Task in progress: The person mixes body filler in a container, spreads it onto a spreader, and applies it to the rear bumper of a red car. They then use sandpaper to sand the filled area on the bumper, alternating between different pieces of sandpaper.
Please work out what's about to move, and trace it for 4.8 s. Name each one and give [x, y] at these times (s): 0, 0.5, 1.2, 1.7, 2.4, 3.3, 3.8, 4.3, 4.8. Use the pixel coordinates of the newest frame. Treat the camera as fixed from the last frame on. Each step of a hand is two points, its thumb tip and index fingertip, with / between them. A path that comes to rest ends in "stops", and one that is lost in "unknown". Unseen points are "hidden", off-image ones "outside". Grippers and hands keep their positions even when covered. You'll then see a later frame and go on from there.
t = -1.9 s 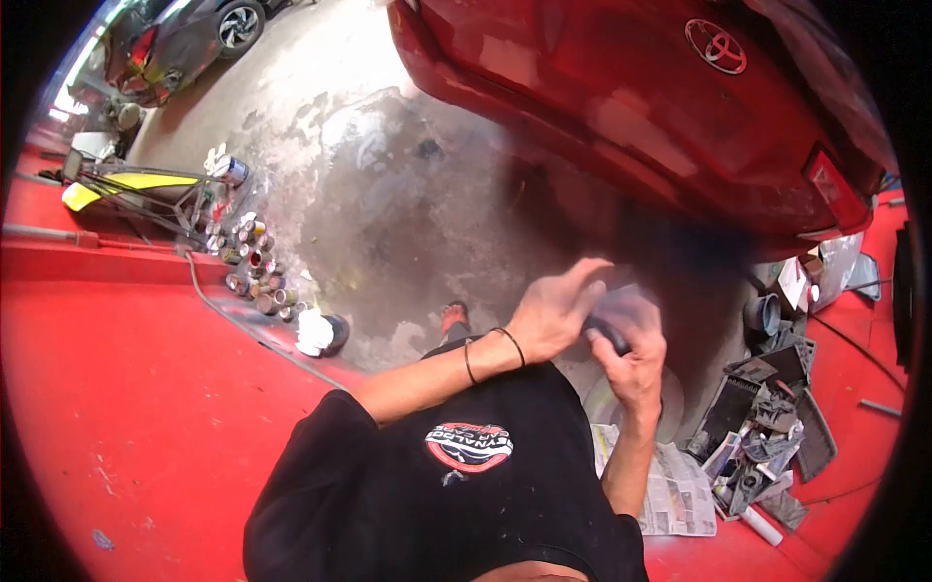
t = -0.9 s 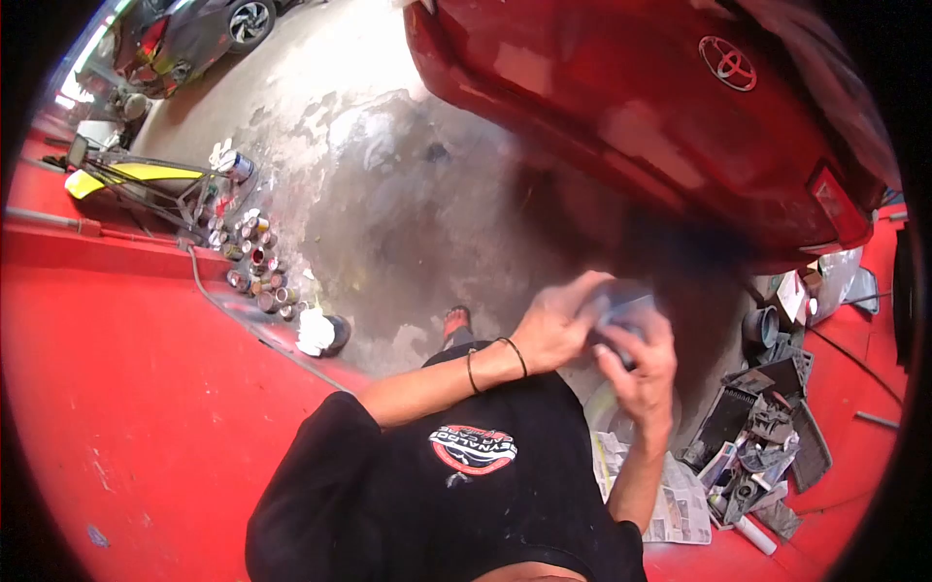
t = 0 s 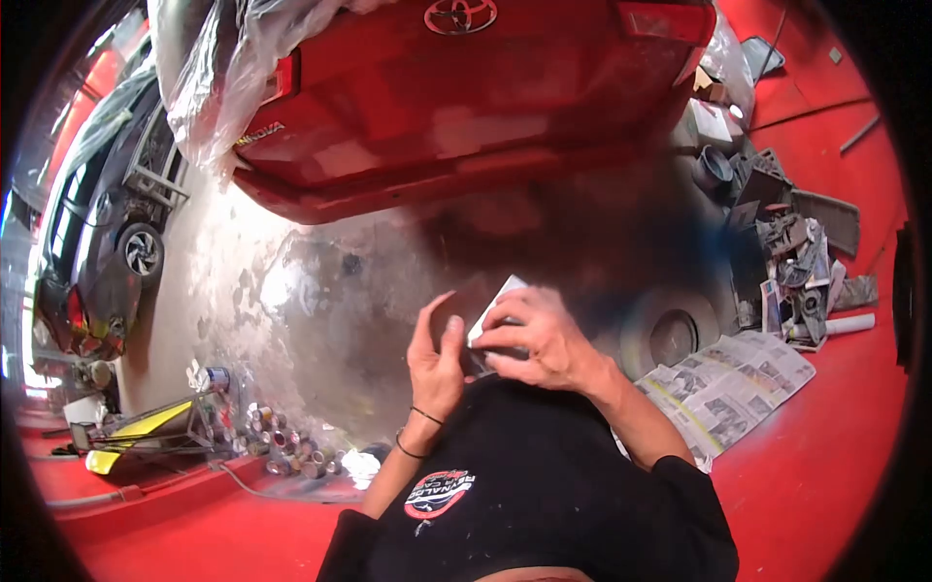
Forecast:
flat metal putty spreader: [460, 313] [452, 316] [446, 325] [432, 322] [385, 293] [375, 299] [442, 329] [436, 323] [436, 316]
flat metal putty spreader: [502, 317] [491, 351] [490, 322] [469, 347] [484, 341] [477, 346] [512, 297] [481, 326] [495, 307]
left hand: [457, 320]/[453, 297] [436, 315]/[446, 300] [431, 318]/[428, 305] [418, 322]/[423, 307] [361, 296]/[354, 277] [356, 303]/[348, 285] [425, 319]/[425, 304] [428, 315]/[421, 299] [423, 310]/[423, 294]
right hand: [501, 357]/[488, 341] [491, 390]/[474, 364] [492, 356]/[486, 341] [477, 386]/[459, 367] [488, 378]/[471, 363] [482, 385]/[463, 370] [518, 335]/[501, 318] [485, 359]/[472, 347] [502, 337]/[485, 322]

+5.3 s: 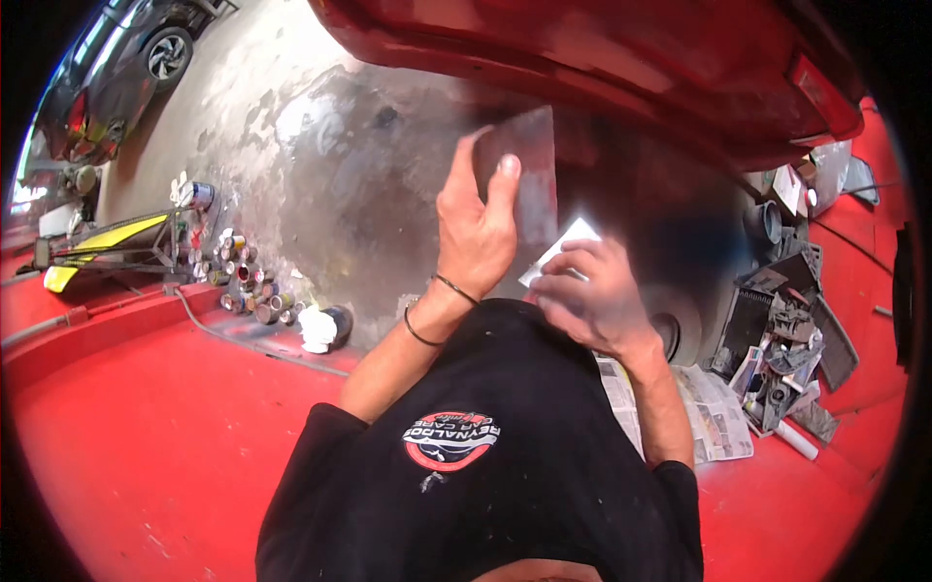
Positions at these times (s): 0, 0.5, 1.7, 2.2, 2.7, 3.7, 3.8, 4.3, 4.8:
flat metal putty spreader: [523, 175] [529, 231] [544, 240] [566, 224] [551, 214] [579, 173] [558, 178] [492, 176] [492, 221]
flat metal putty spreader: [569, 262] [613, 244] [628, 277] [608, 281] [610, 273] [622, 281] [618, 286] [559, 258] [564, 167]
left hand: [509, 159]/[500, 135] [517, 211]/[522, 194] [532, 228]/[541, 203] [561, 227]/[554, 200] [539, 201]/[551, 187] [577, 157]/[558, 120] [545, 180]/[546, 168] [489, 166]/[533, 183] [492, 211]/[493, 240]
right hand: [552, 305]/[545, 286] [599, 280]/[595, 256] [604, 315]/[606, 290] [584, 320]/[581, 295] [583, 326]/[587, 288] [587, 322]/[593, 295] [576, 337]/[592, 304] [534, 313]/[542, 279] [548, 203]/[560, 174]

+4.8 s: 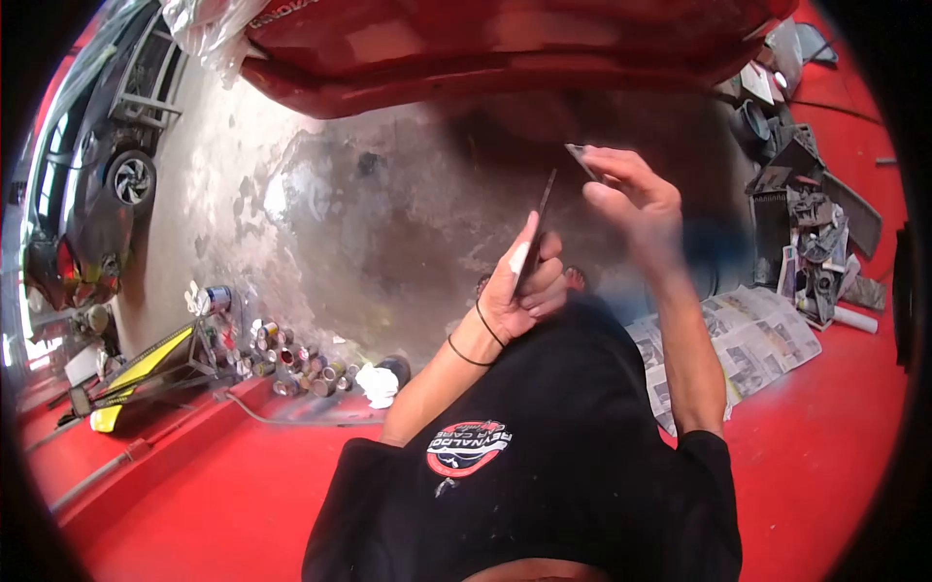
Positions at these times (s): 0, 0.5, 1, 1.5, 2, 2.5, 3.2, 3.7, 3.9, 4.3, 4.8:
flat metal putty spreader: [534, 236] [548, 252] [573, 255] [629, 139] [748, 131] [748, 145] [795, 101] [769, 125] [751, 115] [721, 86] [616, 56]
flat metal putty spreader: [585, 163] [598, 195] [642, 208] [711, 223] [765, 194] [781, 177] [797, 168] [805, 156] [787, 145] [744, 89] [683, 88]
left hand: [531, 226]/[543, 254] [542, 223]/[557, 253] [555, 215]/[580, 224] [621, 130]/[607, 115] [749, 126]/[736, 111] [750, 131]/[736, 123] [798, 94]/[788, 75] [769, 114]/[761, 109] [748, 97]/[737, 92] [719, 78]/[707, 66] [603, 43]/[592, 39]
right hand: [584, 202]/[583, 171] [589, 233]/[596, 194] [641, 228]/[643, 205] [724, 211]/[704, 202] [769, 185]/[760, 181] [784, 184]/[783, 167] [793, 185]/[798, 165] [809, 171]/[804, 149] [781, 158]/[783, 134] [745, 111]/[739, 88] [692, 117]/[677, 83]

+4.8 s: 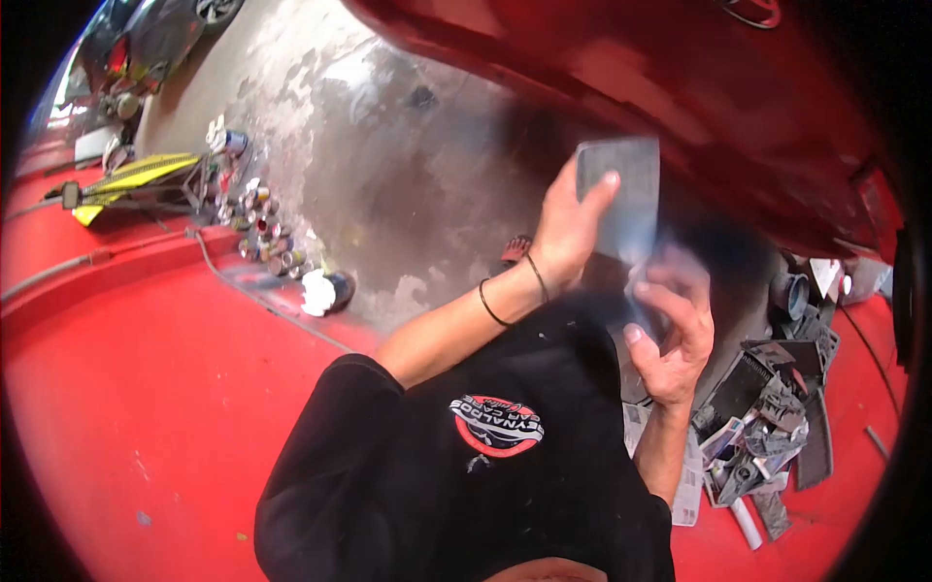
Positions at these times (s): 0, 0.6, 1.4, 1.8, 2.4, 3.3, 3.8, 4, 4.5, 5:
flat metal putty spreader: [622, 196] [427, 234] [296, 146] [341, 156] [419, 129] [494, 134] [479, 128] [480, 123] [460, 113] [441, 108]
flat metal putty spreader: [647, 297] hidden hidden hidden [462, 134] [476, 133] [485, 132] [486, 128] [469, 126] [457, 119]
left hand: [614, 174]/[615, 157] [408, 223]/[421, 212] [275, 144]/[289, 139] [327, 151]/[338, 151] [413, 123]/[416, 125] [495, 143]/[503, 138] [478, 124]/[483, 123] [476, 116]/[483, 120] [454, 110]/[459, 105] [433, 106]/[435, 103]
right hand: [627, 331]/[639, 291] [608, 357]/[614, 357] [530, 212]/[534, 216] [469, 165]/[477, 168] [457, 131]/[460, 135] [469, 151]/[473, 145] [477, 138]/[485, 131] [479, 132]/[484, 125] [460, 133]/[461, 125] [449, 132]/[444, 122]

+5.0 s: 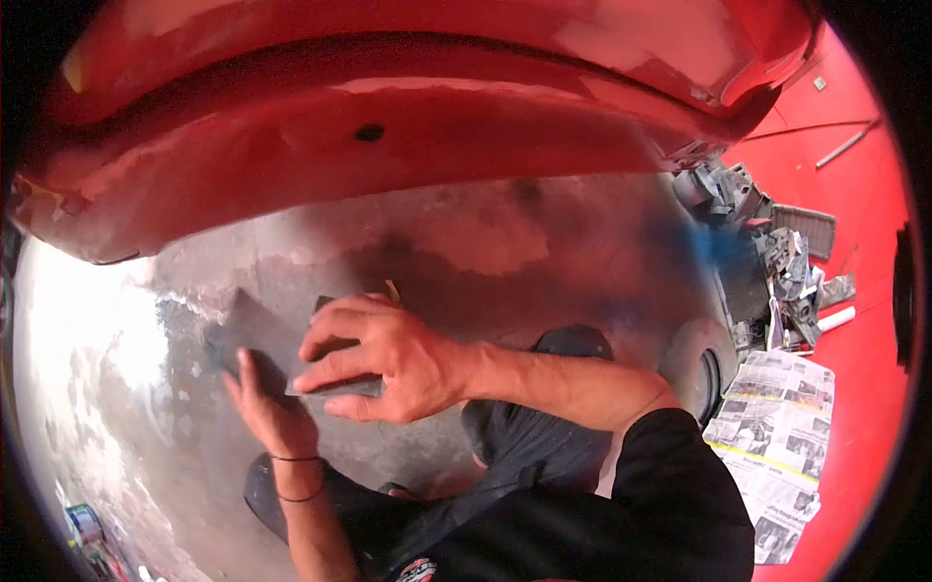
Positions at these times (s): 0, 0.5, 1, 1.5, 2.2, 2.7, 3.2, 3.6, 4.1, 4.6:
flat metal putty spreader: [259, 346] [308, 366] [311, 349] [267, 354] [272, 357] [276, 348] [265, 352] [240, 363] [246, 367] [224, 365]
flat metal putty spreader: [335, 352] [356, 351] [351, 337] [315, 375] [312, 353] [305, 360] [323, 328] [303, 372] [304, 347] [309, 389]
left hand: [241, 356]/[241, 342] [269, 367]/[291, 348] [304, 353]/[298, 328] [243, 361]/[241, 349] [256, 353]/[252, 335] [259, 347]/[258, 329] [239, 353]/[241, 333] [227, 365]/[224, 344] [221, 364]/[225, 342] [207, 366]/[202, 347]
right hand: [344, 405]/[309, 389] [370, 387]/[340, 371] [360, 371]/[335, 353] [339, 422]/[301, 415] [331, 383]/[310, 369] [323, 383]/[302, 367] [338, 350]/[306, 341] [322, 413]/[300, 403] [323, 369]/[291, 359] [330, 420]/[307, 413]

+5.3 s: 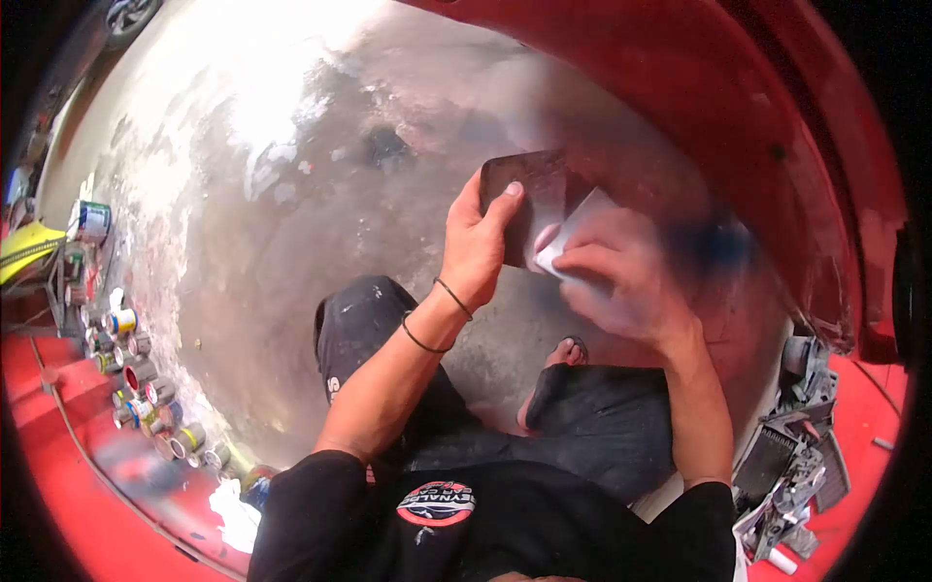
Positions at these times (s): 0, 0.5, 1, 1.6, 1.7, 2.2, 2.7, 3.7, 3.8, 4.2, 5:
flat metal putty spreader: [526, 208] [528, 205] [518, 216] [501, 197] [515, 203] [524, 209] [517, 205] stops
flat metal putty spreader: [582, 244] [593, 270] [570, 248] [838, 171] hidden hidden hidden hidden hidden hidden hidden
left hand: [514, 187]/[517, 170] [512, 180]/[522, 166] [512, 193]/[518, 171] [494, 173]/[498, 163] [510, 178]/[514, 169] [521, 182]/[525, 172] [515, 178]/[519, 168] stops
right hand: [588, 281]/[580, 259] [582, 290]/[565, 263] [572, 313]/[552, 279] [852, 224]/[850, 186] unknown

